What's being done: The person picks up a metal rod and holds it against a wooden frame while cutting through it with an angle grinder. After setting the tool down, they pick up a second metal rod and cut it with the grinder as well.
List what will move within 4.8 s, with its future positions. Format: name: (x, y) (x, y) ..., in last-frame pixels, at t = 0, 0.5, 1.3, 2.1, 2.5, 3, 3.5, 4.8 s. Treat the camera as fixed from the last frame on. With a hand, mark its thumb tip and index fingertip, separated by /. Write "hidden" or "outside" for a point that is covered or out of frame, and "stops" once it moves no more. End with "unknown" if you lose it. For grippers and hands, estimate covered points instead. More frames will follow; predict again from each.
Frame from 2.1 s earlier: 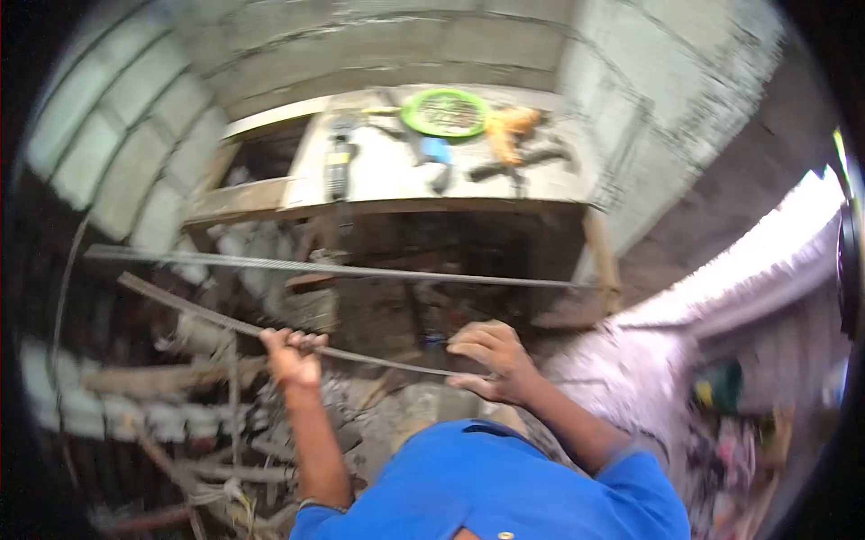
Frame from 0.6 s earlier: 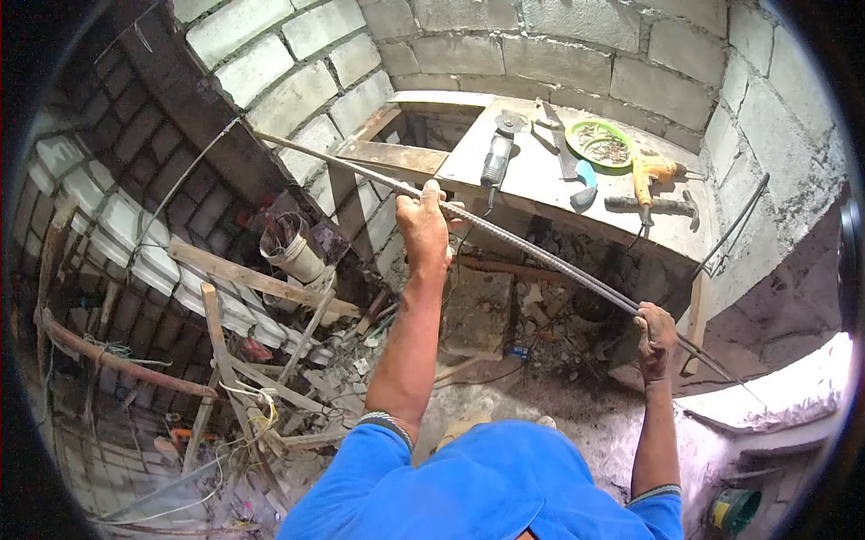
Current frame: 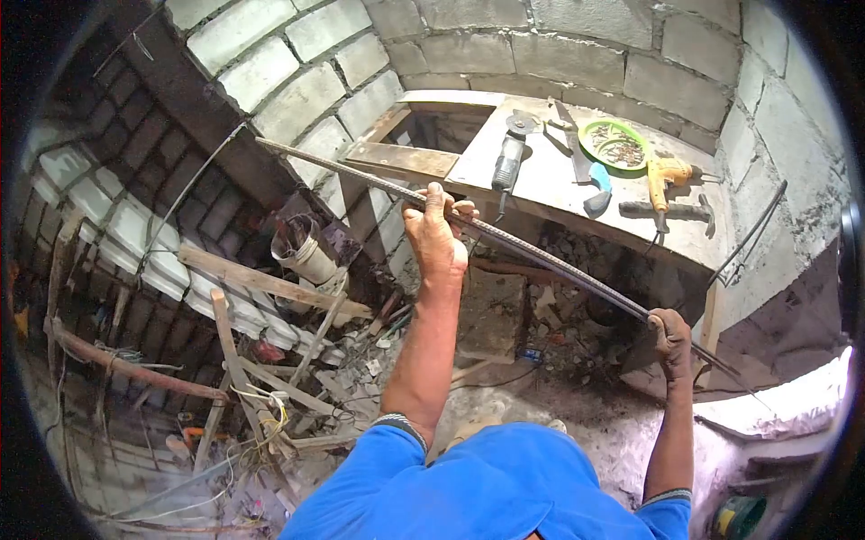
shorter dark rebar rod: (507, 240) (591, 278) (574, 260) (537, 264) (461, 292) (476, 278) (489, 312) (708, 272)
left hand: (432, 185)/(432, 191) (404, 180)/(423, 194) (297, 110)/(297, 124) (293, 146)/(302, 152) (310, 198)/(326, 212) (453, 256)/(459, 265) (450, 287)/(459, 299) unknown
right hand: (654, 318)/(655, 316) (646, 329)/(660, 324) (592, 276)/(611, 281) (582, 288)/(598, 280) (578, 323)/(601, 291) (525, 360)/(536, 350) (578, 378)/(583, 378) unknown

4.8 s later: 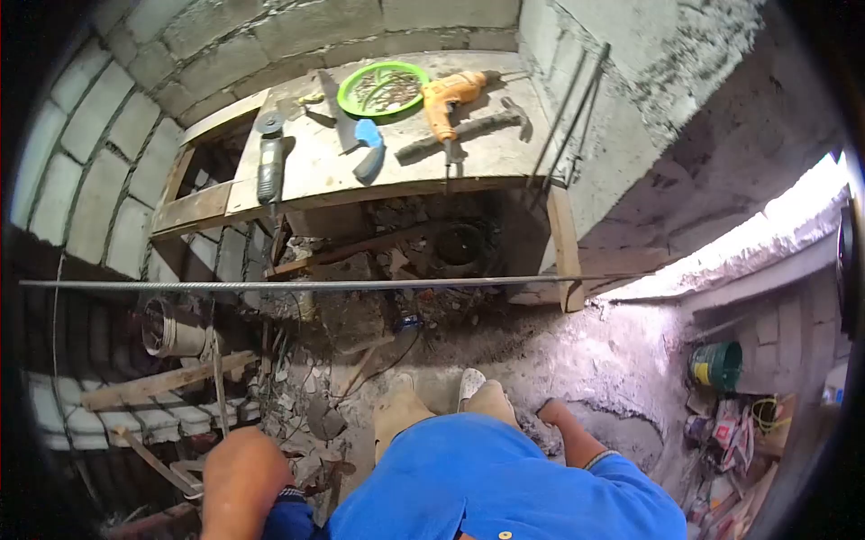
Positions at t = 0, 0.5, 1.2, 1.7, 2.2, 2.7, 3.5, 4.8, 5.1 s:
gray angle grinder: (270, 162) (270, 162) (243, 187) (383, 393) (553, 398) (586, 395) (598, 359) (607, 327) (607, 329)

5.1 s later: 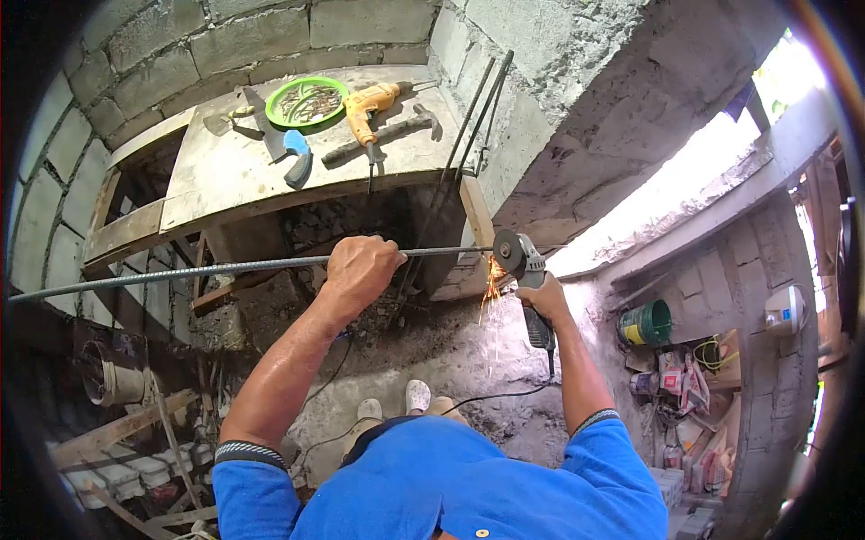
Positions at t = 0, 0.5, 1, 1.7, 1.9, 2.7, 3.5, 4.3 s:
long gray ribbed rebar rod: (295, 262) (305, 264) (311, 268) (307, 275) (308, 273) (291, 278) (290, 279) (269, 281)
gray angle grinder: (532, 288) (535, 291) (563, 327) (541, 314) (538, 301) (529, 292) stops
left hand: (403, 261)/(384, 260) (404, 262)/(387, 262) (401, 260)/(381, 265) (397, 269)/(373, 273) (398, 270)/(373, 272) (387, 271)/(362, 273) stops
right hand: (521, 291)/(536, 282) (524, 294)/(534, 288) (551, 328)/(561, 319) (529, 314)/(538, 302) (525, 304)/(542, 292) (517, 294)/(533, 283) (517, 290)/(534, 280) (511, 294)/(518, 288)

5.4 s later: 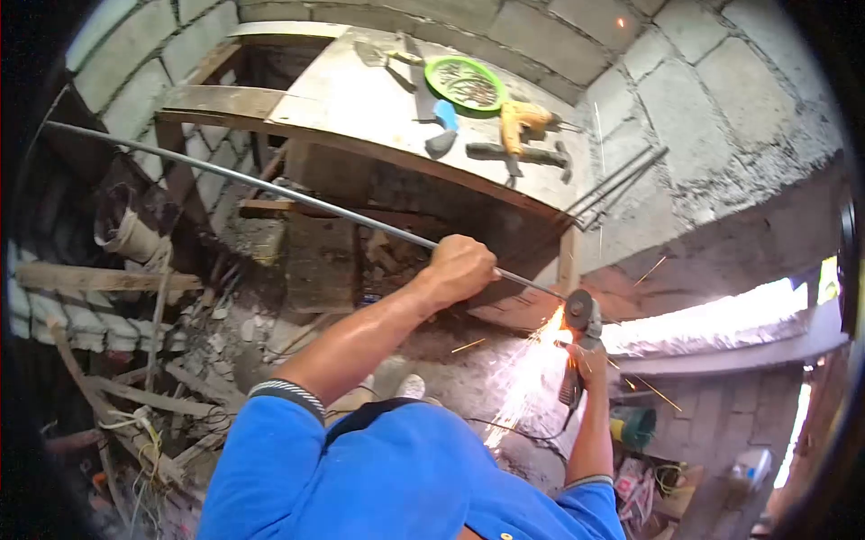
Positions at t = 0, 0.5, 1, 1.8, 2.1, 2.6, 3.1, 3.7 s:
long gray ribbed rebar rod: (358, 219) (359, 238) (358, 247) (386, 251) (373, 250) (370, 252) (360, 246) (360, 247)
left hand: (498, 277)/(479, 272) (488, 282)/(468, 276) (480, 285)/(460, 280) stops

